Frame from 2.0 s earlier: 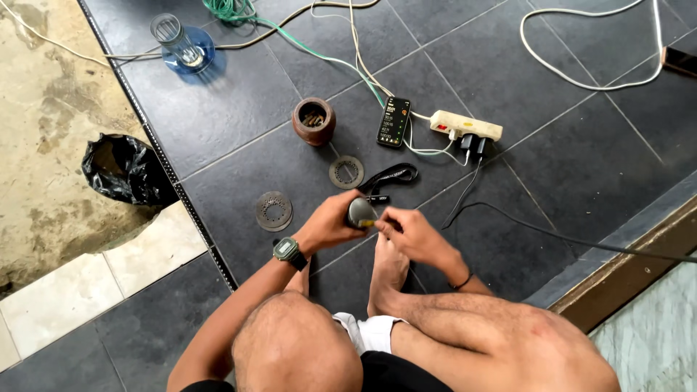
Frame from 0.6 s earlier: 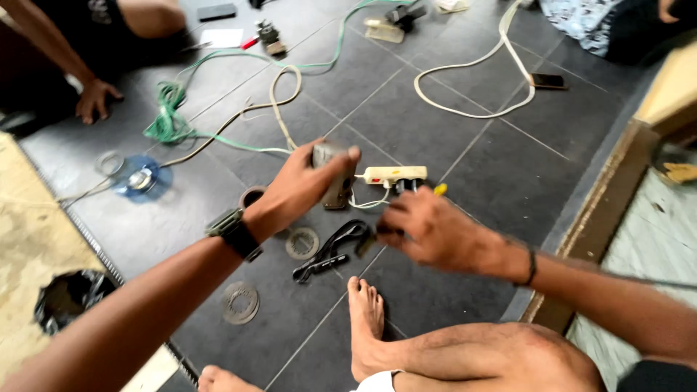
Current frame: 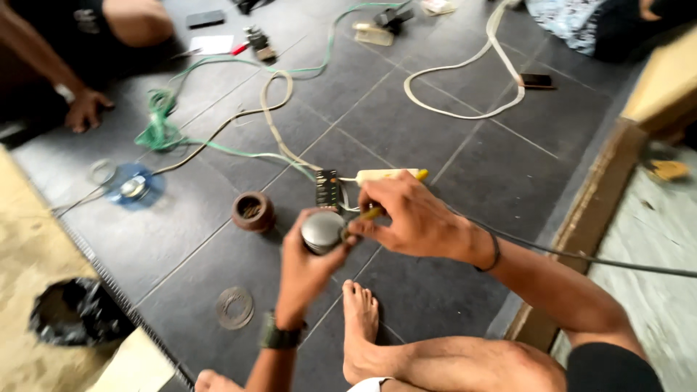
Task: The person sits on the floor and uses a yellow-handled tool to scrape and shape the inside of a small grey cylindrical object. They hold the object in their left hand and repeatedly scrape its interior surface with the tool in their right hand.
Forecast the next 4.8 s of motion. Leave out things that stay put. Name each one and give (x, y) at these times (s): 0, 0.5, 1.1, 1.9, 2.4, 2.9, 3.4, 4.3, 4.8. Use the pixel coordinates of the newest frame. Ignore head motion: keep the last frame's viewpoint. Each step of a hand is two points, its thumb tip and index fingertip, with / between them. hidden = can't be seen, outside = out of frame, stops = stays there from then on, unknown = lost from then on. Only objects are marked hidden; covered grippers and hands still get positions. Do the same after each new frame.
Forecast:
grey metal piston: (322, 232) (334, 252) (322, 257) (313, 254) (312, 259) (308, 260) (292, 259) (293, 261) (284, 261)
yellow-handled scraping tool: (418, 175) (399, 180) (391, 176) (391, 190) (401, 197) (390, 183) (370, 175) (369, 164) (360, 171)
left hand: (357, 243)/(335, 214) (360, 270)/(338, 229) (349, 264)/(324, 234) (335, 257)/(313, 228) (331, 283)/(319, 233) (334, 255)/(306, 235) (324, 255)/(290, 234) (319, 262)/(286, 236) (314, 259)/(281, 237)
right hand: (344, 229)/(364, 212) (335, 255)/(359, 227) (324, 259)/(349, 230) (318, 276)/(354, 247) (317, 290)/(356, 258) (298, 270)/(346, 241) (277, 277)/(320, 240) (282, 255)/(323, 222) (282, 275)/(324, 239)

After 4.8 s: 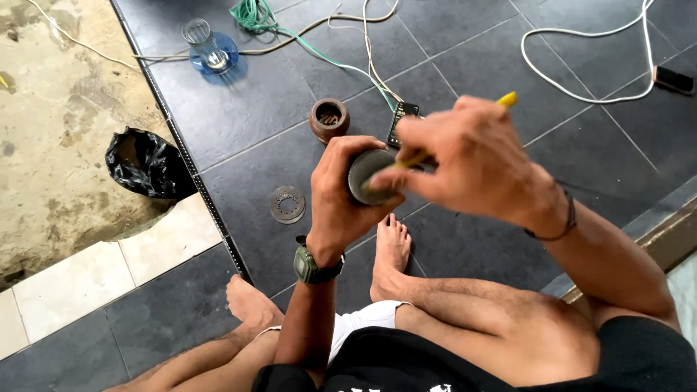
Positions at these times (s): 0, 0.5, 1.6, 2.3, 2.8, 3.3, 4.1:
yellow-handled scraping tool: (505, 101) (503, 108) (500, 104) (500, 65) (481, 82) (492, 92) (492, 85)
right hand: (371, 189)/(424, 167) (367, 200)/(421, 173) (360, 199)/(415, 172) (374, 178)/(417, 145) (368, 203)/(406, 169) (359, 206)/(415, 178) (352, 204)/(395, 172)

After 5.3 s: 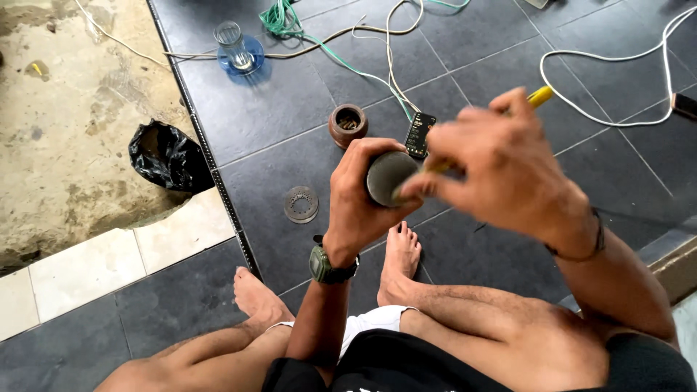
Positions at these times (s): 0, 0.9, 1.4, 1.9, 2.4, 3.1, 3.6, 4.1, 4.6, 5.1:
grey metal piston: (392, 179) (399, 181) (397, 178) (400, 183) (403, 185) (406, 186) (407, 192) (394, 189) (387, 184) (393, 183)
yellow-handled scraping tool: (537, 98) (557, 85) (560, 81) (548, 105) (538, 122) (561, 100) (550, 106) (521, 126) (539, 108) (553, 89)
left hand: (422, 186)/(399, 152) (424, 194)/(409, 154) (420, 189)/(406, 150) (435, 195)/(409, 155) (435, 214)/(413, 158) (424, 200)/(414, 160) (429, 199)/(418, 165) (417, 216)/(410, 162) (421, 193)/(396, 158) (418, 197)/(402, 155)
right hand: (397, 196)/(444, 176) (407, 177)/(457, 152) (413, 170)/(465, 147) (411, 204)/(457, 182) (404, 221)/(454, 196) (419, 181)/(466, 160) (410, 196)/(451, 173) (383, 221)/(435, 200) (401, 202)/(446, 179) (414, 176)/(460, 153)

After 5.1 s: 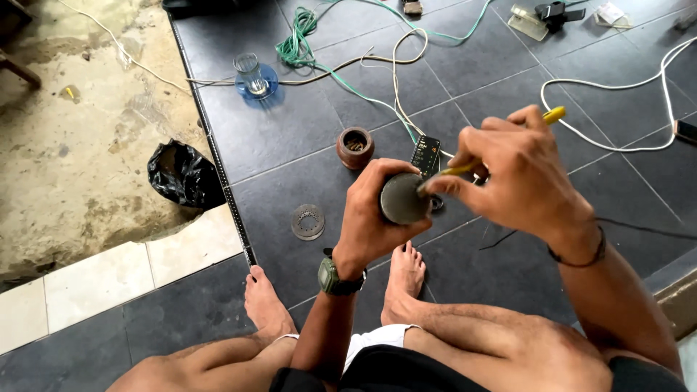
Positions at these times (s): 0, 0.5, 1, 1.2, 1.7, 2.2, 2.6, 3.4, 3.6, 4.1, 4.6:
grey metal piston: (404, 199) (397, 188) (377, 161) (376, 162) (407, 203) (412, 207) (419, 211) (405, 209) (405, 215) (388, 212) (378, 209)
yellow-handled scraping tool: (552, 115) (505, 139) (419, 107) (475, 108) (569, 111) (534, 137) (560, 106) (522, 110) (526, 102) (494, 118) (490, 118)
left hand: (428, 213)/(413, 174) (432, 205)/(408, 165) (417, 166)/(385, 139) (414, 164)/(388, 140) (436, 217)/(421, 177) (441, 222)/(420, 179) (450, 227)/(427, 182) (433, 231)/(411, 186) (435, 229)/(410, 184) (420, 220)/(404, 185) (401, 207)/(393, 181)
right hand: (424, 193)/(468, 172) (397, 220)/(433, 198) (536, 63)/(469, 77) unknown

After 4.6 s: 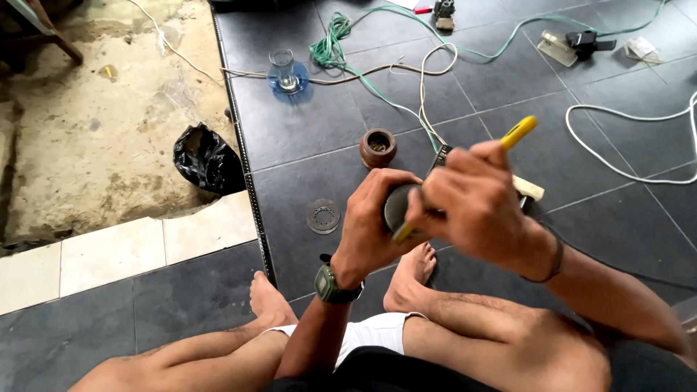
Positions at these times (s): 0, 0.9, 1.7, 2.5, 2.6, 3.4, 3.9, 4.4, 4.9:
grey metal piston: (401, 209) (410, 216) (389, 221) (361, 222) (379, 219) (397, 213) stops
yellow-handled scraping tool: (517, 133) (522, 141) (507, 110) (463, 125) (494, 101) (521, 125) (545, 100) (524, 126) (535, 118)
left hand: (423, 210)/(419, 183) (443, 227)/(429, 190) (417, 241)/(395, 198) (401, 239)/(373, 197) (410, 238)/(381, 192) (426, 230)/(408, 187) (426, 224)/(409, 187) stops
right hand: (420, 179)/(447, 206) (424, 185)/(451, 213) (406, 166)/(443, 196) (372, 187)/(413, 216) (389, 164)/(430, 194) (416, 180)/(455, 210) (429, 156)/(468, 188) (420, 177)/(458, 207) (423, 169)/(460, 202)

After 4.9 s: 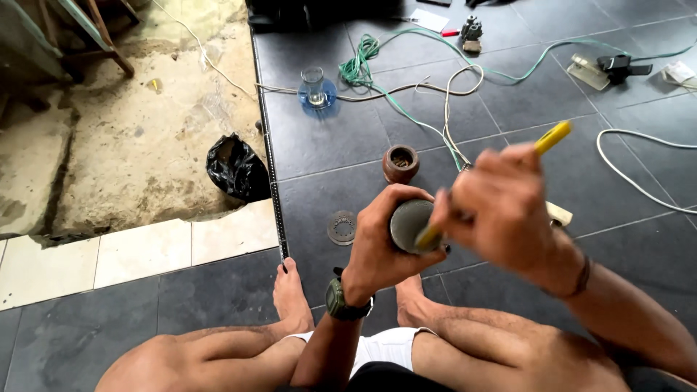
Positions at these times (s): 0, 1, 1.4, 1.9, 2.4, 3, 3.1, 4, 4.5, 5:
grey metal piston: (415, 226) (406, 219) (406, 220) (403, 220) (406, 220) (398, 216) (407, 216) (396, 217) (406, 216) (392, 214)
yellow-handled scraping tool: (551, 137) (535, 140) (539, 128) (540, 138) (535, 127) (516, 140) (537, 112) (507, 143) (523, 106) (507, 132)
left hand: (445, 238)/(426, 198) (439, 235)/(419, 197) (435, 228)/(415, 192) (427, 217)/(417, 193) (427, 226)/(415, 194) (443, 233)/(414, 193) (433, 229)/(413, 190) (428, 227)/(413, 194) (429, 229)/(409, 190) (417, 218)/(410, 189)
right hand: (439, 182)/(474, 216) (433, 184)/(469, 218) (430, 174)/(465, 202) (426, 187)/(463, 217) (426, 174)/(460, 202) (413, 188)/(445, 217) (424, 162)/(456, 191) (407, 187)/(439, 215) (415, 158)/(447, 187) (401, 186)/(434, 212)

